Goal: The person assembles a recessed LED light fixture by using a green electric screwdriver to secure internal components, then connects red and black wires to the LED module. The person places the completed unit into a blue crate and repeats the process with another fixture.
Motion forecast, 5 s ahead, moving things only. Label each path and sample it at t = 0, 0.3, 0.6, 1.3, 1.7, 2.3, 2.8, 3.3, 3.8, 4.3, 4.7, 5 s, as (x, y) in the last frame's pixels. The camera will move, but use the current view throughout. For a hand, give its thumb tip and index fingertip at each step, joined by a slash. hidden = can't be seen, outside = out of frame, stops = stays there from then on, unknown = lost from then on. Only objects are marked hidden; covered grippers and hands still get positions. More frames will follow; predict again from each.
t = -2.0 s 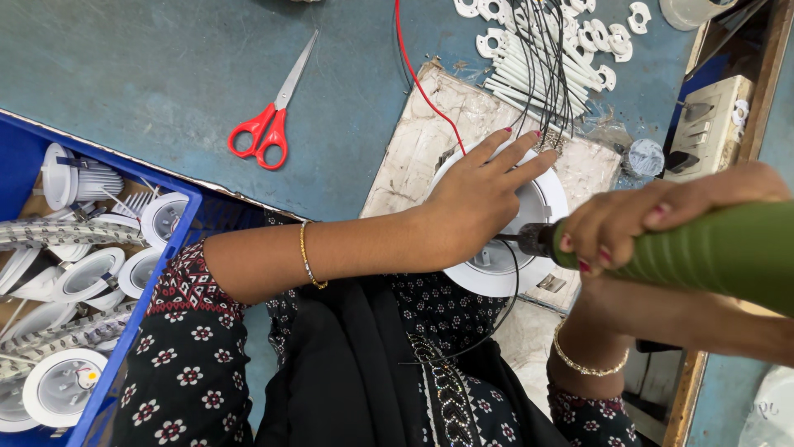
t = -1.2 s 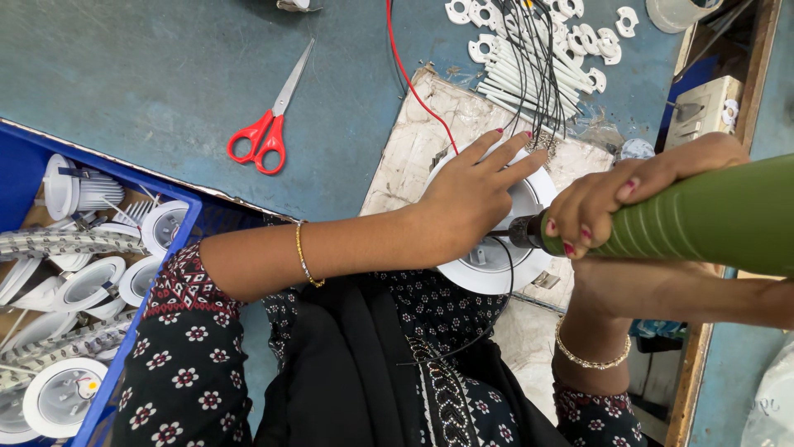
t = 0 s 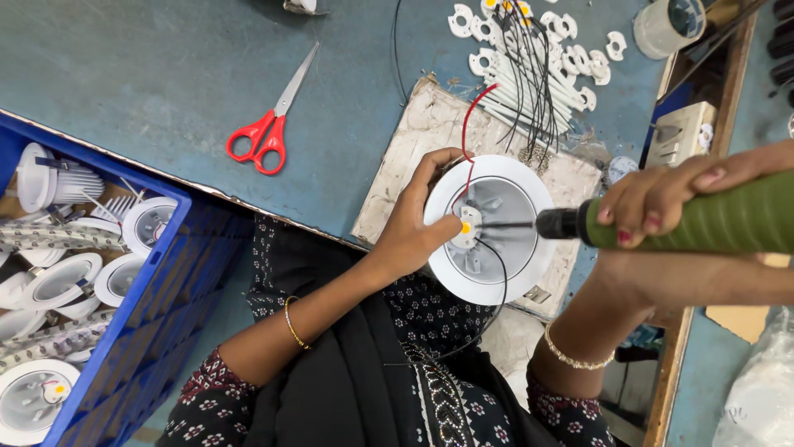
green electric screwdriver: (664, 220) (651, 205) (634, 204) (652, 186) (734, 255) outside stops
white round recessed LED fixture: (489, 230) (490, 229) (489, 228) (490, 226) (489, 226) (478, 229) (489, 237) (474, 232) (471, 231) (472, 231) (464, 227) (464, 226)
left hand: (457, 222)/(464, 157) (457, 219)/(463, 154) (457, 223)/(463, 156) (452, 221)/(458, 158) (443, 198)/(443, 139) (415, 209)/(447, 166) (416, 194)/(424, 183) (418, 196)/(425, 184) (419, 198)/(425, 189) (419, 200)/(427, 190) (406, 190)/(420, 179) (415, 188)/(427, 178)
right hand: outside/(686, 202) outside/(674, 184) (787, 298)/(650, 194) (620, 160)/(631, 157) outside/(758, 212) outside (496, 159)/(493, 116) (493, 215)/(487, 199) (467, 220)/(470, 220) (467, 213)/(475, 219) (444, 215)/(451, 219) (442, 210)/(447, 208)

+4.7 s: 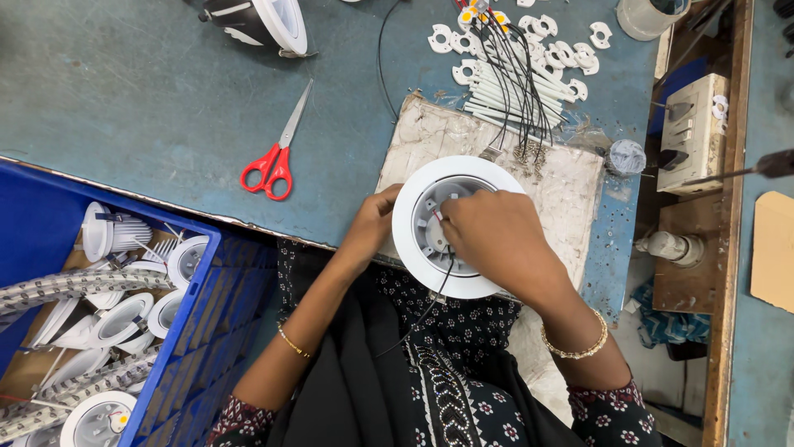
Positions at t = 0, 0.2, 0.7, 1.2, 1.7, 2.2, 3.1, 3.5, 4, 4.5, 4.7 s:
left hand: (412, 203)/(425, 191) (421, 200)/(432, 189) (407, 193)/(420, 195) (318, 99)/(315, 101) (327, 53)/(323, 57) (349, 99)/(322, 88) (404, 194)/(408, 185) (404, 195)/(408, 186) (405, 194)/(409, 186) (405, 190)/(414, 182) (403, 192)/(414, 176)
right hand: (446, 220)/(454, 223) (443, 215)/(448, 214) (438, 216)/(443, 215) (452, 299)/(442, 261) (460, 297)/(455, 284) (517, 204)/(504, 202) (455, 217)/(464, 216) (456, 218)/(464, 219) (451, 215)/(460, 215) (427, 200)/(439, 200) (428, 208)/(436, 203)

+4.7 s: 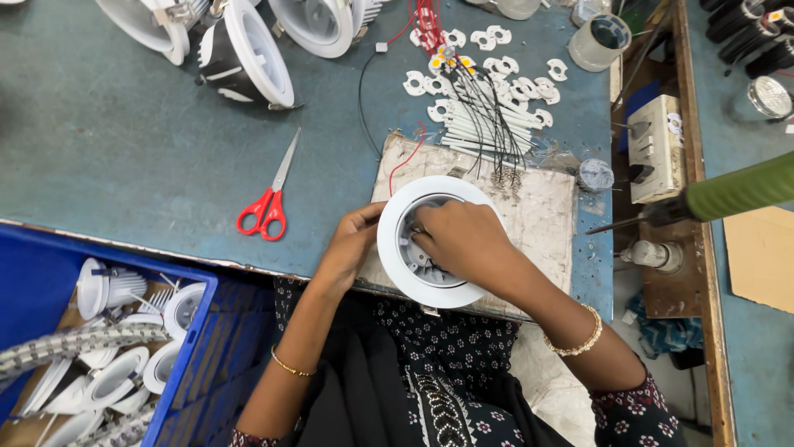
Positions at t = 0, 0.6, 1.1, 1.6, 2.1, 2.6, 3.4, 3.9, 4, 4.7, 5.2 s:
white round recessed LED fixture: (440, 242) (440, 241) (440, 241) (440, 242) (445, 234) (445, 240) (464, 265) (459, 264) stops
left hand: (391, 223)/(401, 208) (327, 177)/(328, 176) (390, 223)/(402, 210) (391, 220)/(398, 213) (360, 189)/(362, 187) (376, 221)/(329, 176) (439, 258)/(441, 248) (435, 267)/(430, 249) (429, 267)/(428, 254) (438, 257)/(437, 253) (433, 263)/(442, 247)
right hand: (415, 237)/(422, 231) (418, 226)/(422, 220) (430, 254)/(439, 251) (421, 229)/(432, 230) (425, 222)/(430, 220) (444, 187)/(445, 170) (492, 239)/(514, 243) (484, 234)/(507, 238) (482, 234)/(506, 238) (484, 241)/(498, 220) (468, 268)/(465, 255)

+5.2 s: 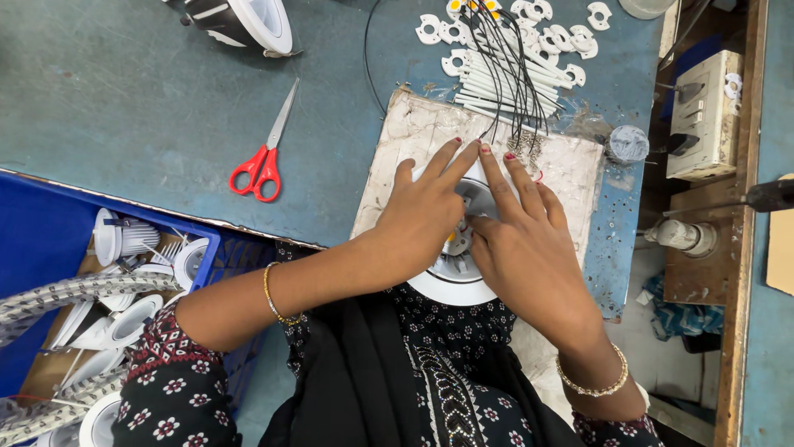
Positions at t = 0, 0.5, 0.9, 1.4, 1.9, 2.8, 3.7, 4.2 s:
white round recessed LED fixture: (462, 232) (462, 232) (458, 234) (455, 230) (456, 220) (459, 212) stops
left hand: (440, 232)/(452, 215) (457, 230)/(453, 224) (446, 218)/(457, 224) (442, 224)/(448, 222) (447, 149)/(454, 159) (483, 116)/(494, 120) (492, 70)/(504, 69) (502, 69)/(495, 88)
right hand: (476, 239)/(475, 226) (486, 201)/(501, 175) (487, 202)/(501, 179) (481, 207)/(495, 176) (558, 69)/(561, 55) (568, 35)/(569, 35) (533, 22)/(536, 20) (539, 27)/(537, 28)

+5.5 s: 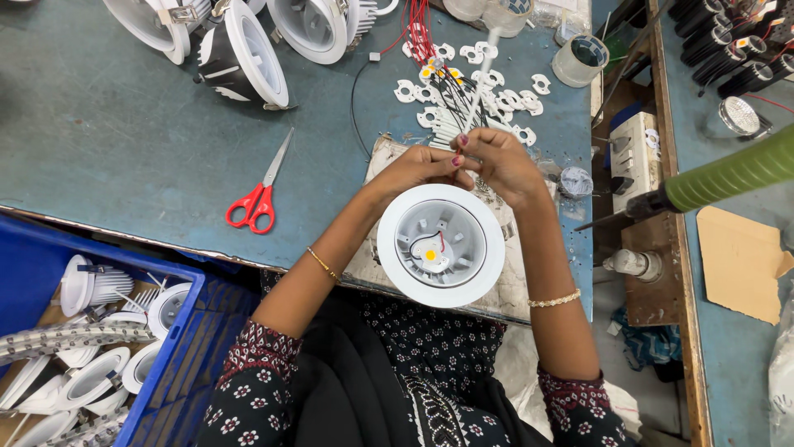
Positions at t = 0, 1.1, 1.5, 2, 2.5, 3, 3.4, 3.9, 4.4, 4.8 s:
white round recessed LED fixture: (440, 246) (441, 249) (444, 253) (445, 269) (447, 273) (448, 281) (450, 277) stops
thin white wire sleeve: (479, 93) (485, 150) (465, 162) (462, 176) (487, 188) (488, 197) (485, 184) (489, 187) (495, 206) hidden
left hand: (458, 160)/(474, 168) (439, 200)/(453, 200) (391, 209)/(394, 175) (401, 237)/(426, 227) (422, 268)/(437, 264) (422, 293)/(423, 301) (428, 293)/(429, 298) stops
right hand: (467, 141)/(461, 143) (466, 176)/(461, 177) (452, 210)/(444, 205) (454, 230)/(448, 224) (474, 242)/(459, 228) (464, 252)/(458, 245) (470, 239)/(456, 229) (469, 256)/(466, 245) (479, 238)/(476, 230) (475, 250)/(471, 240)

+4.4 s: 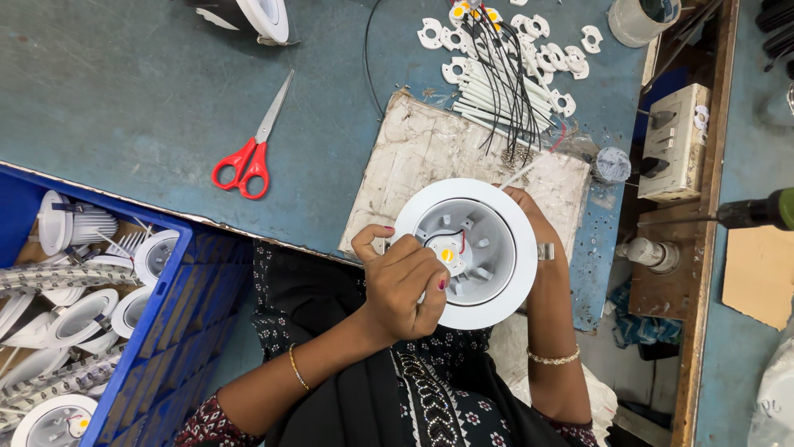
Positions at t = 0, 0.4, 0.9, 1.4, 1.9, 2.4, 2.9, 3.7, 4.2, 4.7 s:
white round recessed LED fixture: (463, 253) (463, 252) (462, 248) (457, 245) (457, 248) (461, 247) (460, 248) (459, 246) (443, 255) (434, 247)
thin white wire sleeve: (516, 175) hidden hidden hidden (499, 163) (497, 160) (495, 162) (493, 158) (471, 154) (448, 150)
left hand: (441, 276)/(439, 280) (441, 274)/(436, 280) (450, 261)/(447, 261) (428, 220)/(454, 174) (437, 211)/(454, 178) (429, 210)/(452, 175) (427, 208)/(450, 177) (427, 209)/(453, 175) (419, 222)/(435, 178) (408, 219)/(416, 178)
right hand: (493, 207)/(490, 198) (488, 222)/(484, 209) (493, 200)/(483, 180) (531, 240)/(516, 229) (484, 261)/(487, 256) (524, 141)/(512, 138) (516, 135)/(515, 142) (515, 122)/(513, 134) (546, 196)/(543, 188) (483, 162)/(488, 152)

